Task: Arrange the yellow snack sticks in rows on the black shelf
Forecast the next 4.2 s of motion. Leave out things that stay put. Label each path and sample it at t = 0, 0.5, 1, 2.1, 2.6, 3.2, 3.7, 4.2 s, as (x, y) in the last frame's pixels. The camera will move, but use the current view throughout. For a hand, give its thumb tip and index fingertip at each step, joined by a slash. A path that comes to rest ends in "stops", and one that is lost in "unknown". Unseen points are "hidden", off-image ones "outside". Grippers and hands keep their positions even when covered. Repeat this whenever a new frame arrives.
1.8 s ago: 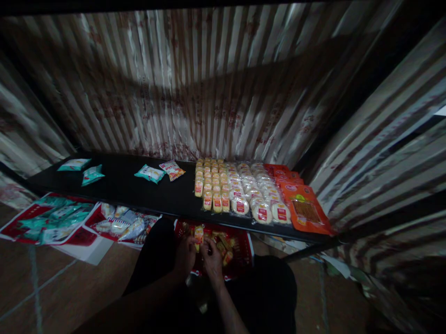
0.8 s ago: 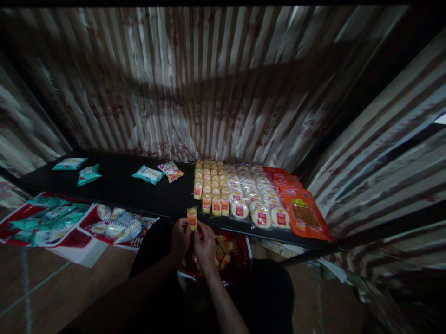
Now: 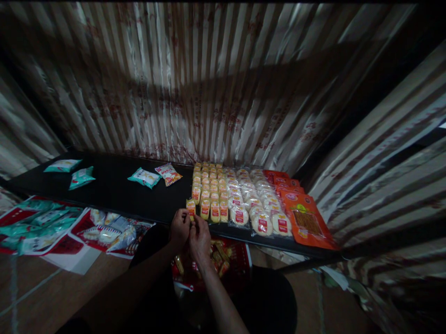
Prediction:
left hand: (187, 216)/(188, 214) (189, 211)/(190, 210) (187, 210)/(188, 209) (191, 208)/(193, 207) stops

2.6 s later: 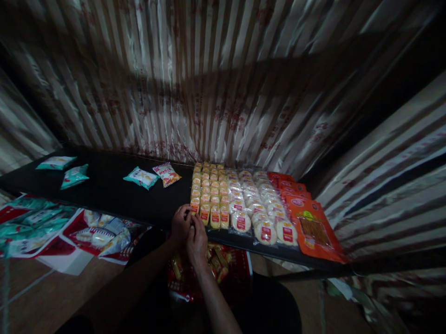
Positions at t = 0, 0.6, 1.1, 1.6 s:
right hand: (193, 227)/(191, 216) (194, 227)/(191, 216) (200, 232)/(198, 219) (201, 234)/(197, 222)

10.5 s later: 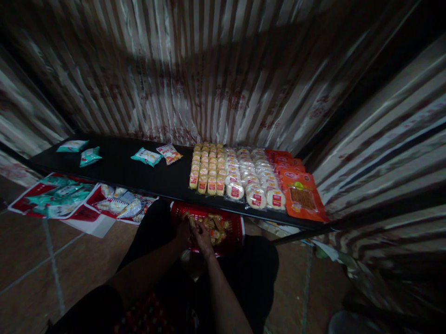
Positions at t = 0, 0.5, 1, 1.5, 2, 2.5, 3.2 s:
yellow snack stick with red label: (193, 224) (198, 222) (193, 220) (196, 214) (195, 201) (192, 189) (194, 183)

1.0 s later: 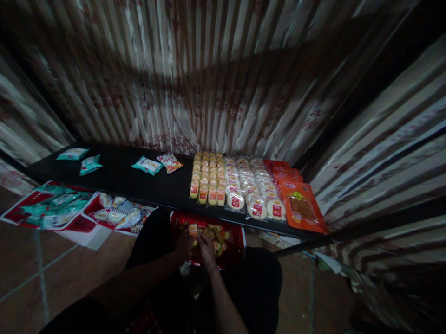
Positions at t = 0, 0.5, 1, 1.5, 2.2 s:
yellow snack stick with red label: (193, 231) (196, 225) (195, 211) (192, 199) (194, 193)
left hand: (192, 237)/(194, 233) (194, 231)/(194, 225) (192, 217)/(192, 209) (190, 204)/(190, 197) (192, 197)/(191, 193)
right hand: (198, 235)/(197, 232) (200, 231)/(199, 225) (198, 218)/(202, 211) (197, 211)/(197, 202) (198, 207)/(197, 197)

